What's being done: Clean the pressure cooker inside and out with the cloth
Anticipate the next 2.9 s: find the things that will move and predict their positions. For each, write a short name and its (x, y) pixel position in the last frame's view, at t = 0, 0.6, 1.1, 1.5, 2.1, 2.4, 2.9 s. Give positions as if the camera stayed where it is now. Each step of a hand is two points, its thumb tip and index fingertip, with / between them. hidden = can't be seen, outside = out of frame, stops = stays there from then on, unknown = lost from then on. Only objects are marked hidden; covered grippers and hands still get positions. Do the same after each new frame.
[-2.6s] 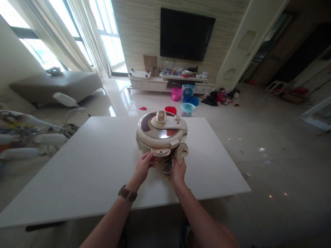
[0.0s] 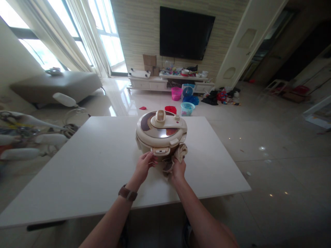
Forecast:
beige patterned cloth: (177, 157) (177, 157) (176, 157) (173, 159) (173, 157) (170, 164) (172, 159)
right hand: (173, 157)/(174, 153) (173, 157)/(175, 152) (173, 157)/(175, 152) (171, 159)/(171, 155) (169, 159)/(170, 155) (166, 161)/(168, 158) (169, 159)/(170, 155)

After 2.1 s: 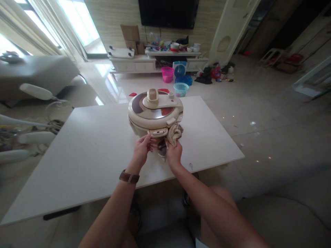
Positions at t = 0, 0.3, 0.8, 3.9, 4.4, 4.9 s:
cream and brown pressure cooker: (156, 116) (156, 116) (156, 115) (139, 122) (155, 122) (153, 121)
beige patterned cloth: (172, 137) (169, 145) (171, 139) (144, 147) (149, 147) (98, 138)
left hand: (153, 134)/(153, 138) (153, 133)/(153, 138) (152, 134)/(152, 139) (139, 149)/(136, 138) (141, 145)/(139, 142) (88, 143)/(86, 139)
right hand: (168, 139)/(168, 136) (165, 142)/(166, 139) (167, 139)/(168, 136) (163, 123)/(163, 128) (174, 134)/(170, 138) (166, 135)/(163, 141)

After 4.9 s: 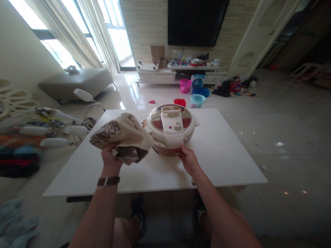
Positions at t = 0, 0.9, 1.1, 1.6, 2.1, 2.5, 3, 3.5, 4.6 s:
beige patterned cloth: (123, 138) (157, 126) (154, 128) (138, 133) (131, 140) (147, 143) (161, 157) (157, 154) (162, 156)
left hand: (116, 141)/(115, 138) (157, 140)/(164, 125) (156, 142)/(159, 128) (146, 141)/(141, 135) (134, 145)/(132, 142) (155, 145)/(147, 140) (164, 155)/(163, 154) (162, 153)/(161, 151) (169, 156)/(168, 155)

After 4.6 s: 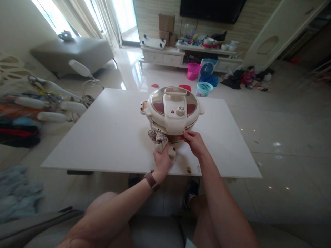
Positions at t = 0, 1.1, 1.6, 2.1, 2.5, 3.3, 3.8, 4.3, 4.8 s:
beige patterned cloth: (161, 142) (126, 115) (151, 127) (167, 142) (179, 148) (166, 107) (185, 132) (181, 136) (178, 139)
left hand: (169, 142)/(167, 142) (133, 118)/(128, 114) (152, 133)/(149, 123) unknown
right hand: (182, 131)/(181, 134) (189, 123)/(184, 131) (190, 125)/(184, 131) (181, 139)/(176, 138) unknown

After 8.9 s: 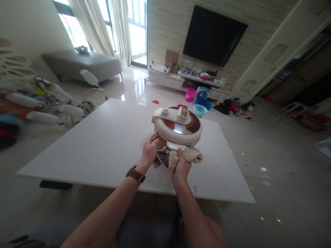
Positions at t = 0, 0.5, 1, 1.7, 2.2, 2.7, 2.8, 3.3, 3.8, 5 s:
beige patterned cloth: (177, 157) (159, 169) (146, 150) (165, 132) (174, 136) (168, 137) (173, 145) (157, 133) (158, 151) (154, 144)
left hand: (159, 139)/(160, 133) (158, 152)/(161, 156) (137, 139)/(141, 134) (174, 146)/(175, 128) (179, 152)/(187, 140) (172, 151)/(175, 138) (175, 162)/(184, 149) (162, 145)/(160, 138) (166, 154)/(165, 152) (156, 139)/(157, 139)
right hand: (180, 149)/(184, 148) (166, 161)/(167, 154) (168, 154)/(167, 153) (178, 147)/(175, 150) (178, 148)/(178, 145) (191, 150)/(185, 153) (195, 150)/(190, 153) (196, 150)/(190, 153) (188, 145)/(187, 149) (185, 145)/(188, 148)

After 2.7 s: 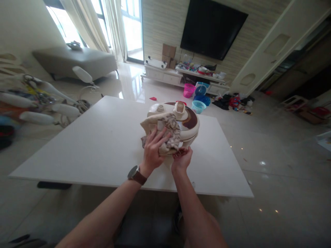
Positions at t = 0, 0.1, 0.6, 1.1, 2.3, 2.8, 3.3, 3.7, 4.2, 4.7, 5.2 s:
beige patterned cloth: (163, 134) (170, 142) (152, 130) (155, 148) (150, 141) (152, 134) (152, 133) (152, 134) (153, 133) (145, 131) (151, 147)
left hand: (168, 148)/(171, 134) (172, 159)/(180, 145) (158, 142)/(156, 134) (163, 151)/(163, 149) (153, 136)/(153, 136) (160, 140)/(159, 135) (161, 140)/(160, 135) (161, 140)/(159, 135) (161, 139)/(160, 134) (151, 133)/(151, 131) (152, 143)/(154, 141)
right hand: (188, 146)/(182, 149) (192, 146)/(187, 150) (193, 146)/(188, 150) (185, 141)/(185, 145) (182, 142)/(185, 144) (182, 142)/(185, 144) (182, 142)/(185, 145) (182, 141)/(185, 144) (183, 142)/(186, 144) (169, 146)/(172, 151) (191, 142)/(191, 143)

